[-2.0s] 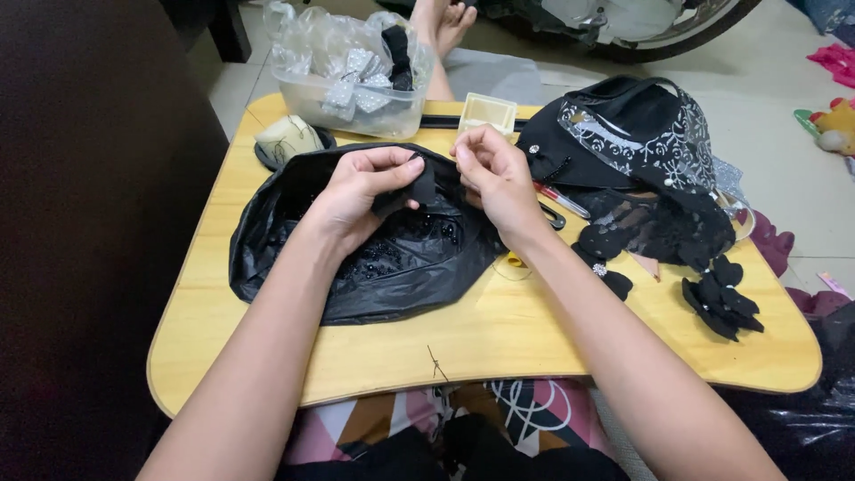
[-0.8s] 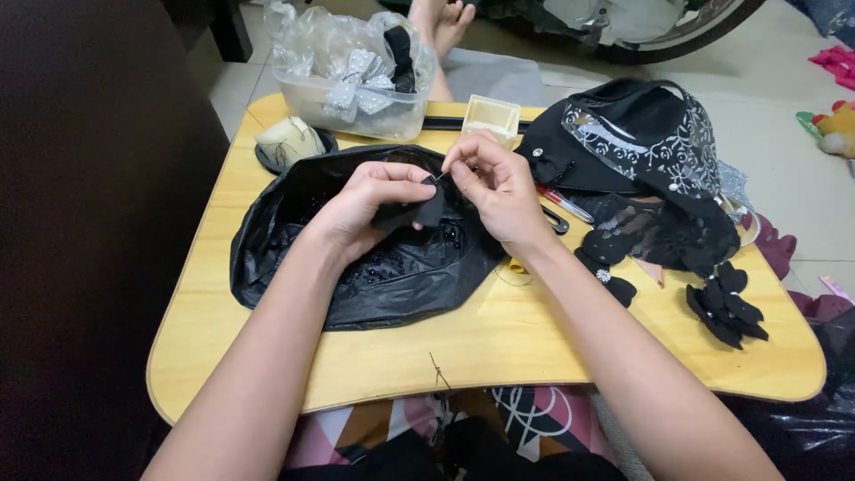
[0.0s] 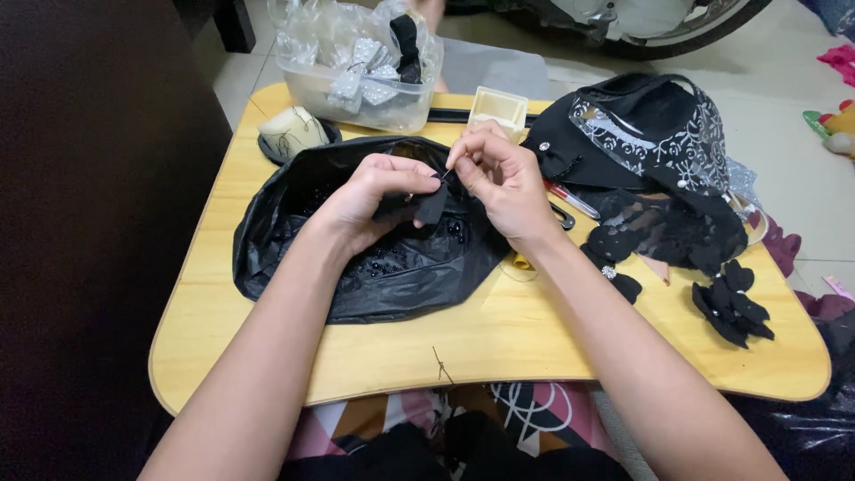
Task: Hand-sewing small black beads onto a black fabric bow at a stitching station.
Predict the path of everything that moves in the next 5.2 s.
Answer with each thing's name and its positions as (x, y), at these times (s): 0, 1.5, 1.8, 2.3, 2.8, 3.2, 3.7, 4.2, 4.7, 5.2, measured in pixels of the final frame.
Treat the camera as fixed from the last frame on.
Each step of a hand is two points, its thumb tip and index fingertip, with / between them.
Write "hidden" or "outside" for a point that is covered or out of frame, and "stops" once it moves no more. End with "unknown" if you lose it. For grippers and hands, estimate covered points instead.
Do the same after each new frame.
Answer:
black fabric bow: (422, 203) (418, 175) (420, 177) (426, 192) (410, 176) (413, 163) (418, 185) (423, 181) stops
sewing needle with black thread: (445, 174) (435, 156) (437, 156) (447, 154) (544, 161) (642, 181) (429, 145) (438, 148) (440, 149) (447, 146)
left hand: (440, 184)/(442, 190) (429, 148)/(426, 146) (440, 149)/(434, 141) (438, 148)/(436, 145) (413, 126)/(414, 128) (403, 128)/(406, 131) (421, 134)/(419, 139) (416, 133)/(416, 139) (422, 126)/(425, 129) (419, 126)/(428, 136)
right hand: (453, 152)/(449, 160) (455, 151)/(447, 105) (440, 162)/(452, 154) (453, 157)/(451, 158) (557, 162)/(559, 163) (661, 181)/(651, 189) (434, 149)/(434, 140) (444, 155)/(441, 157) (442, 157)/(445, 154) (449, 151)/(451, 148)

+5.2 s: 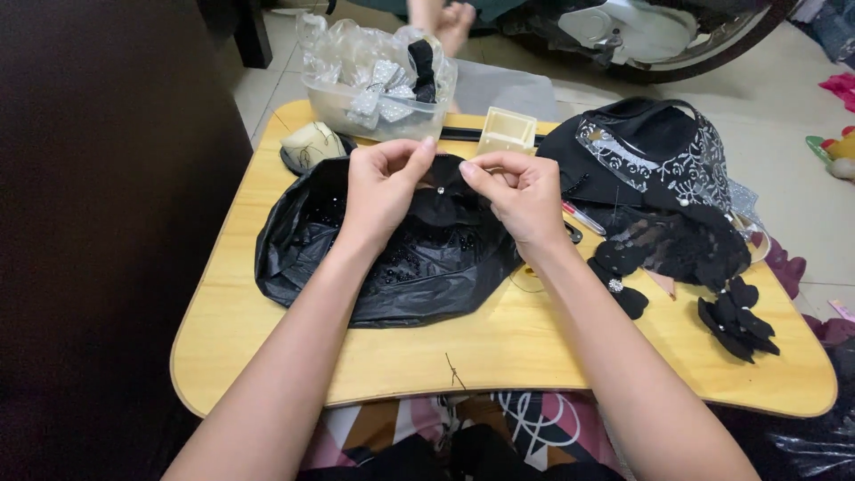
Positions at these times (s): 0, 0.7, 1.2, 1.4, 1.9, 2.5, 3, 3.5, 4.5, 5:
black fabric bow: (440, 191) (438, 197) (438, 202) (439, 200) (436, 200) (435, 196) (412, 170) (393, 163) (383, 167) (449, 201)
sewing needle with black thread: (461, 160) (458, 162) (461, 165) (458, 156) (472, 154) (465, 158) (482, 150) (589, 128) (624, 140) (485, 168)
left hand: (435, 141)/(443, 151) (445, 151)/(447, 152) (449, 158)/(453, 158) (445, 156)/(447, 155) (446, 160)/(446, 161) (441, 156)/(445, 159) (399, 131)/(407, 136) (376, 122)/(385, 130) (365, 130)/(372, 135) (448, 161)/(450, 166)
right hand: (463, 165)/(465, 162) (462, 166)/(464, 163) (468, 165)/(452, 165) (461, 164)/(460, 148) (478, 154)/(480, 179) (470, 160)/(475, 185) (487, 152)/(492, 183) (590, 128)/(570, 153) (689, 143)/(644, 143) (486, 168)/(485, 168)

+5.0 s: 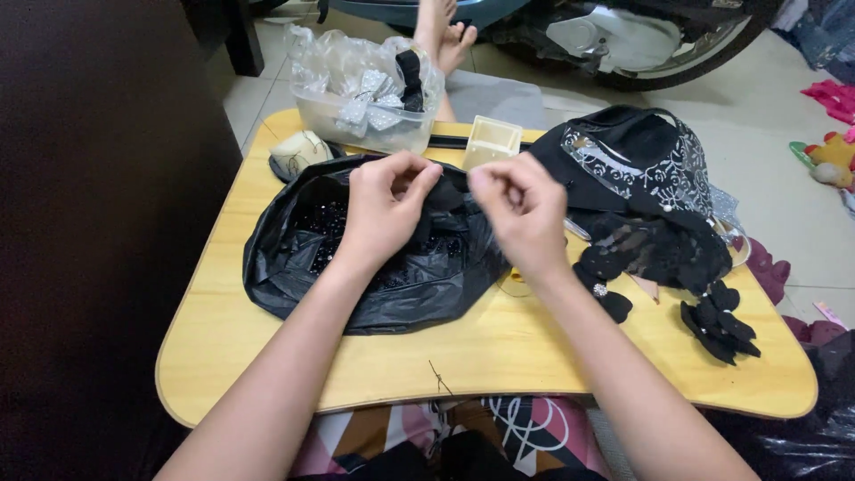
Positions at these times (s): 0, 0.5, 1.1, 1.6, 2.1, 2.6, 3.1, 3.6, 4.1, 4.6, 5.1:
black fabric bow: (437, 206) (436, 211) (440, 213) (441, 213) (444, 212) (440, 215) (379, 187) (397, 200) (397, 209) stops
sewing needle with black thread: (470, 174) (465, 179) (467, 181) (469, 181) (472, 179) (467, 182) (550, 162) (462, 195) (406, 249) (398, 267) (396, 266)
left hand: (436, 167)/(437, 172) (419, 146)/(446, 175) (445, 186)/(440, 174) (437, 177)/(439, 173) (438, 173)/(442, 175) (447, 178)/(444, 175) (381, 152)/(380, 150) (387, 185)/(388, 177) (386, 193)/(389, 186) stops
right hand: (472, 174)/(471, 174) (466, 183)/(465, 197) (466, 184)/(467, 199) (469, 183)/(469, 198) (471, 182)/(472, 196) (467, 185)/(468, 198) (566, 156)/(550, 160) (474, 184)/(461, 195) (420, 249)/(411, 253) (419, 270)/(407, 268) (418, 271)/(406, 269)

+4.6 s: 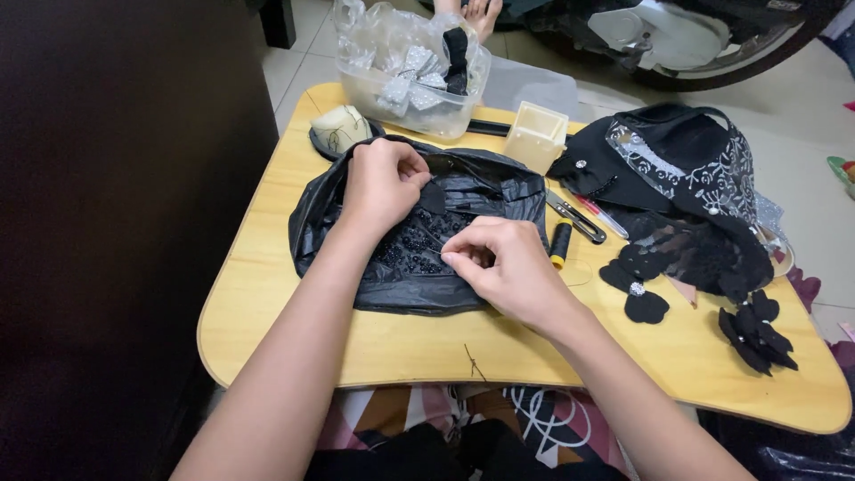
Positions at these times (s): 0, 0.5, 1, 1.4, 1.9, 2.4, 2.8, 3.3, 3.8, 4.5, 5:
right hand: (455, 256)/(443, 253) (454, 257)/(442, 254) (455, 258)/(444, 259) (456, 258)/(445, 257) (453, 259)/(443, 260) (455, 259)/(442, 259) (450, 261)/(439, 259) (444, 249)/(429, 244) (450, 258)/(437, 257) (453, 251)/(443, 249) (456, 265)/(446, 264)

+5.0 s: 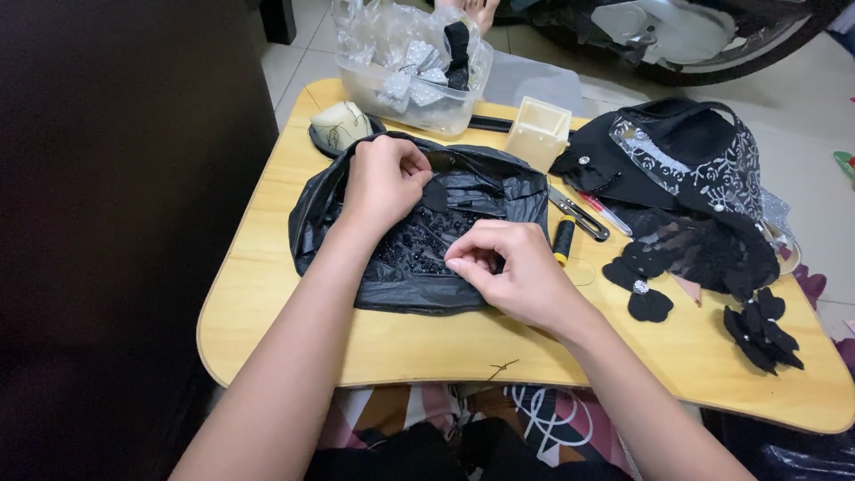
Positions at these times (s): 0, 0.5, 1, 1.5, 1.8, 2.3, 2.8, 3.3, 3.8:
sewing needle with black thread: (438, 259) (430, 257) (436, 248) (433, 250) (432, 246) stops
right hand: (458, 262)/(447, 262) (444, 259)/(424, 255) (456, 254)/(445, 252) (450, 256)/(434, 243) (447, 248)/(435, 247) (450, 249)/(438, 250) (445, 247)/(433, 248) (445, 244)/(432, 244) (441, 246)/(422, 234)

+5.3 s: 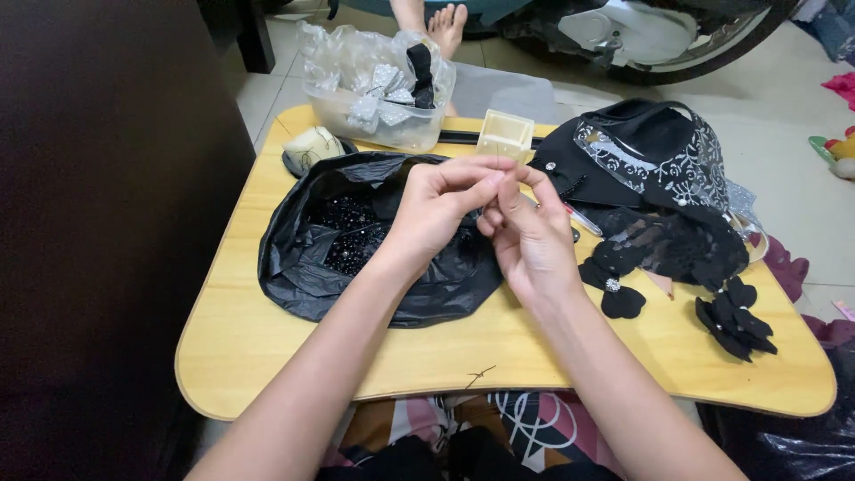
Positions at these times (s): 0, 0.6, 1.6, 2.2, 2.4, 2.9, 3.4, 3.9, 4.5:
black fabric bow: (468, 218) (418, 209) hidden (446, 227) (455, 218) (460, 214) (459, 214) (455, 221) (460, 224)
sewing needle with black thread: (509, 178) (550, 150) hidden (455, 194) (461, 193) (464, 184) (469, 191) stops
left hand: (500, 181)/(511, 179) (425, 152)/(432, 166) (433, 181)/(440, 184) (449, 194)/(450, 184) (452, 188)/(451, 189) (452, 189)/(467, 177) (444, 200)/(452, 189) (442, 202)/(449, 187) (453, 207)/(461, 193)
right hand: (504, 179)/(508, 171) (570, 129)/(546, 156) (433, 170)/(425, 159) (456, 198)/(453, 206) (463, 198)/(461, 199) (465, 188)/(464, 192) (474, 195)/(473, 188) stops

